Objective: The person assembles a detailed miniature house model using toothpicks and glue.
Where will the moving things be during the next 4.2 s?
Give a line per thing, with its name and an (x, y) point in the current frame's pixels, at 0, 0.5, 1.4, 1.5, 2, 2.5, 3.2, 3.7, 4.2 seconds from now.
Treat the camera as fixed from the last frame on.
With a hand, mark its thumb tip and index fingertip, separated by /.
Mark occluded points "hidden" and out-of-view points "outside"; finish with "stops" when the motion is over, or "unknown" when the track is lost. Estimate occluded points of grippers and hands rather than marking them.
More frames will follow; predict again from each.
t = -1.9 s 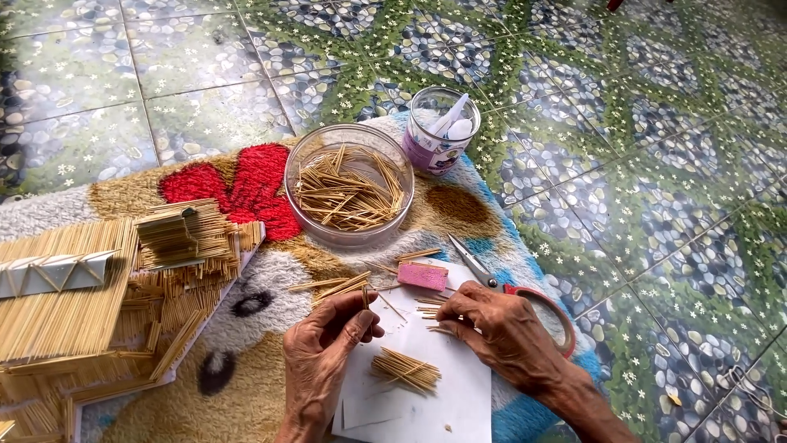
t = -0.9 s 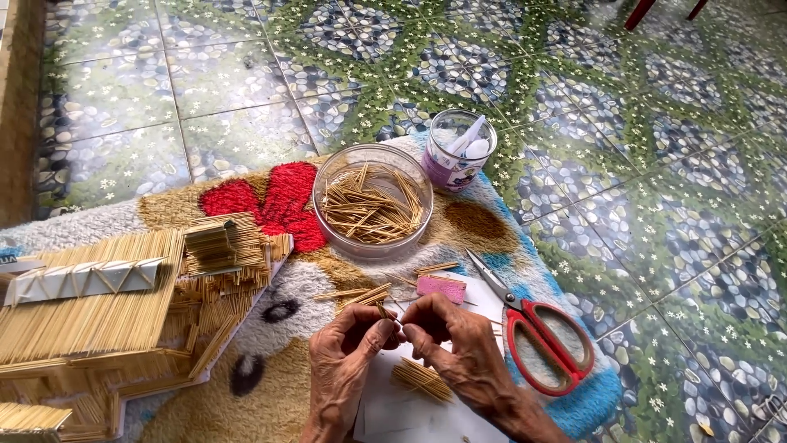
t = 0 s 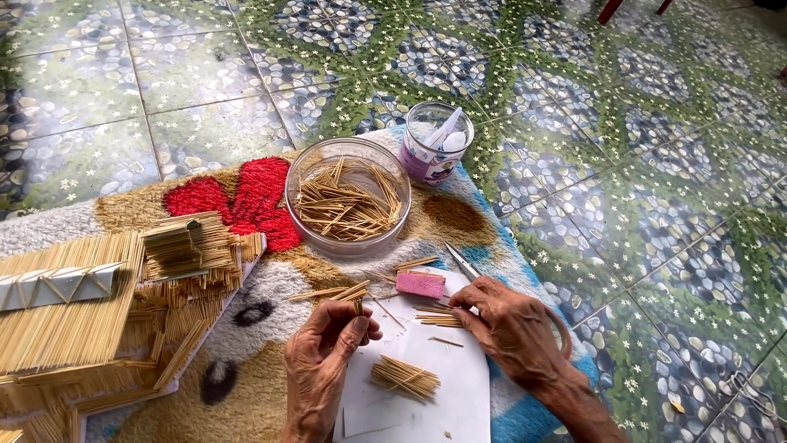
pink rectangular block: (421, 284) (421, 284) (421, 284) (421, 284) (421, 284) (421, 284) (408, 283) (422, 283) (371, 315)
right hand: (458, 313)/(455, 309) (459, 323)/(460, 321) (460, 322)/(460, 316) (464, 313)/(464, 302) (370, 340)/(373, 321) (363, 366)/(347, 291) (408, 300)/(401, 274) (432, 304)/(426, 271) (384, 341)/(363, 318)

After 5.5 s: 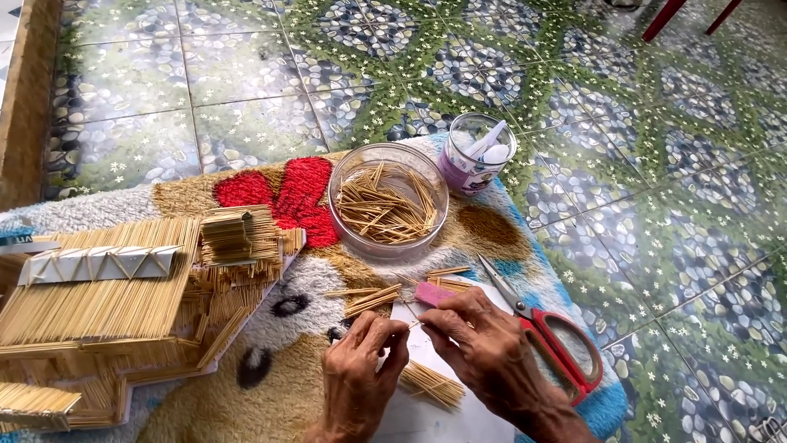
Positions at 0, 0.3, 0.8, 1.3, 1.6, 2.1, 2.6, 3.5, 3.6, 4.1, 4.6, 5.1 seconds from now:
small bunch of toothpicks: (412, 325) (413, 325) (414, 326) (415, 327) (416, 327) (417, 328) (414, 333) (417, 327) (422, 323) (420, 329) (382, 305) (399, 305)
left hand: (406, 336)/(404, 331) (405, 334)/(401, 340) (409, 340)/(406, 340) (409, 336)/(408, 335) (411, 336)/(407, 340) (417, 336)/(411, 333) (415, 341)/(411, 340) (411, 343)/(407, 340) (411, 343)/(407, 341) (416, 340)/(408, 334) (394, 321)/(390, 319) (412, 336)/(407, 304)
right hand: (428, 335)/(424, 321) (419, 338)/(418, 326) (425, 334)/(425, 328) (431, 338)/(429, 320) (421, 340)/(421, 332) (427, 329)/(423, 315) (427, 333)/(427, 329) (431, 315)/(436, 316) (451, 306)/(453, 305) (433, 338)/(429, 326) (393, 338)/(395, 331) (409, 330)/(408, 320)

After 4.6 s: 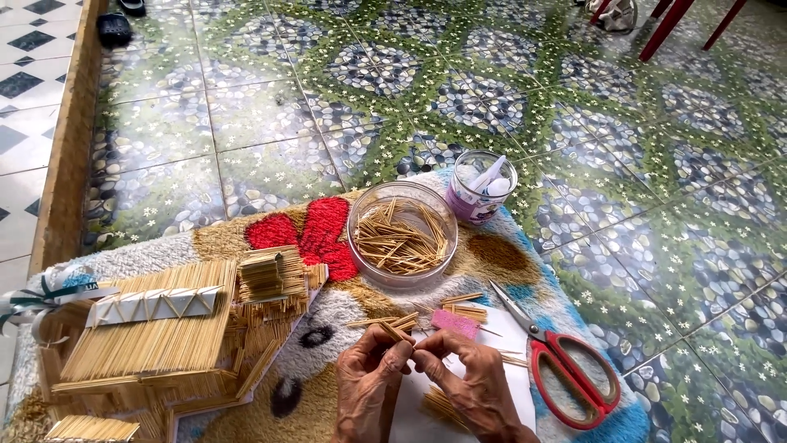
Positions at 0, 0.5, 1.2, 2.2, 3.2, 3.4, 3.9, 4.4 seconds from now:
small bunch of toothpicks: (397, 333) (414, 333) (429, 347) (414, 335) stops
pink rectangular block: (455, 324) (455, 324) (455, 324) (452, 323) (431, 302) (424, 305) (430, 308) (422, 311)
left hand: (409, 348)/(406, 347) (427, 362)/(421, 331) (437, 376)/(431, 358) (419, 359)/(417, 350) (410, 354)/(410, 357) stops
right hand: (409, 366)/(411, 358) (424, 357)/(423, 348) (434, 350)/(435, 342) (460, 342)/(462, 328) (447, 325)/(444, 302) (443, 324)/(436, 302) (451, 328)/(436, 306) (443, 331)/(432, 310)

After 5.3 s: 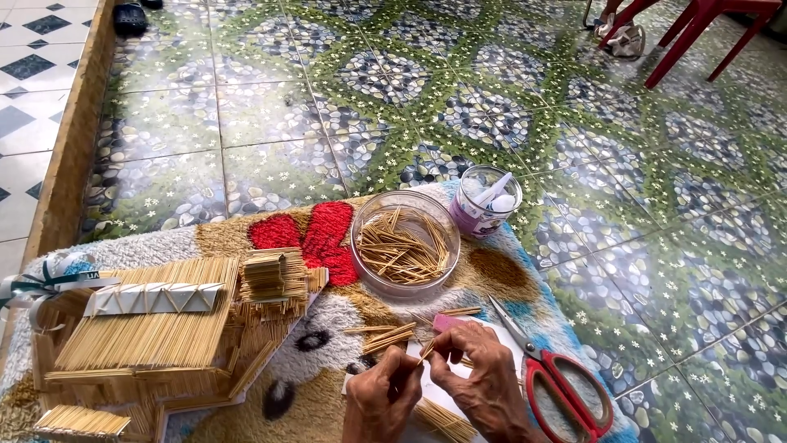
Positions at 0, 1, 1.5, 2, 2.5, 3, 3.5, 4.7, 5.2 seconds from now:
right hand: (431, 362)/(435, 363) (430, 358)/(437, 364) (446, 346)/(450, 323) (432, 352)/(431, 347) (434, 351)/(437, 350) (426, 365)/(429, 360) (430, 366)/(435, 361) (437, 362)/(440, 357) (435, 364)/(435, 364)

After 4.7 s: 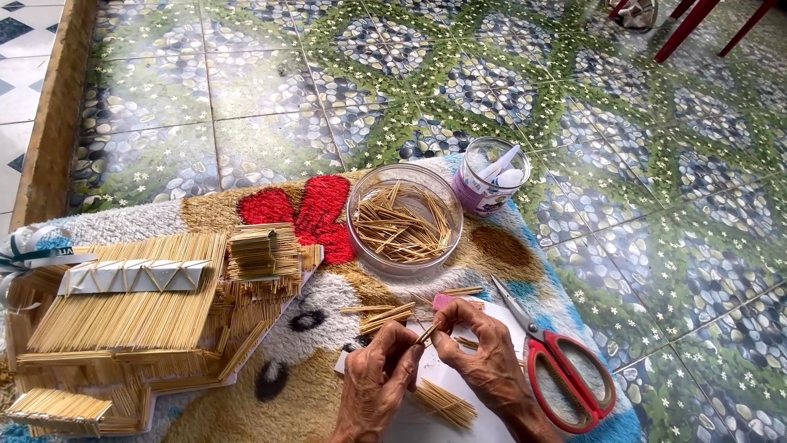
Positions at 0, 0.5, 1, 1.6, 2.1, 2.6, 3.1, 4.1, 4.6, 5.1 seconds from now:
small bunch of toothpicks: (427, 333) (428, 337) (431, 336) (416, 322) (420, 327) (422, 333) (411, 323) (420, 328) stops
left hand: (428, 353)/(420, 352) (425, 353)/(424, 348) (426, 354)/(423, 349) (415, 341)/(413, 345) (417, 344)/(417, 350) (420, 351)/(420, 349) (412, 342)/(410, 344) stops

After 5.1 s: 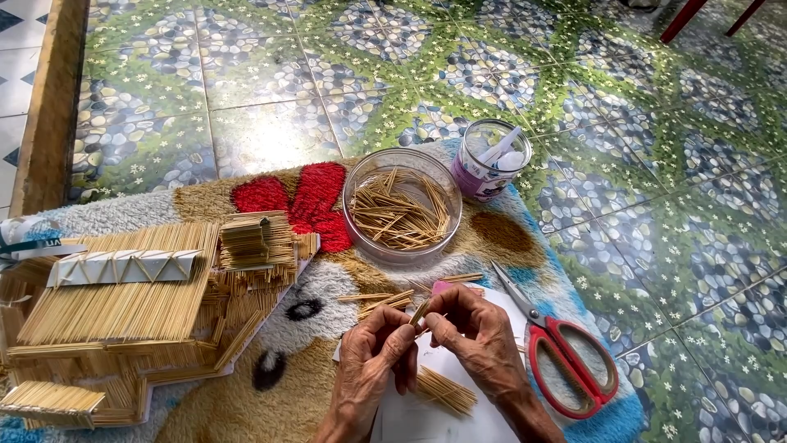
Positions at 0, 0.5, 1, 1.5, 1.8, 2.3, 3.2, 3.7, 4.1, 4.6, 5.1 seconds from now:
left hand: (414, 326)/(416, 339) (420, 329)/(418, 338) (413, 327)/(414, 336) (413, 327)/(414, 341) (422, 333)/(420, 344) (422, 334)/(427, 342) (432, 348)/(431, 336) (415, 333)/(413, 330) (408, 328)/(412, 323) (408, 327)/(406, 327) (412, 330)/(408, 331)
right hand: (426, 327)/(427, 317) (422, 332)/(426, 327) (426, 329)/(424, 319) (427, 329)/(428, 299) (426, 330)/(429, 290) (424, 329)/(421, 302) (435, 321)/(438, 306) (466, 315)/(472, 285) (458, 308)/(462, 288) (448, 311)/(449, 279) (445, 307)/(444, 274)

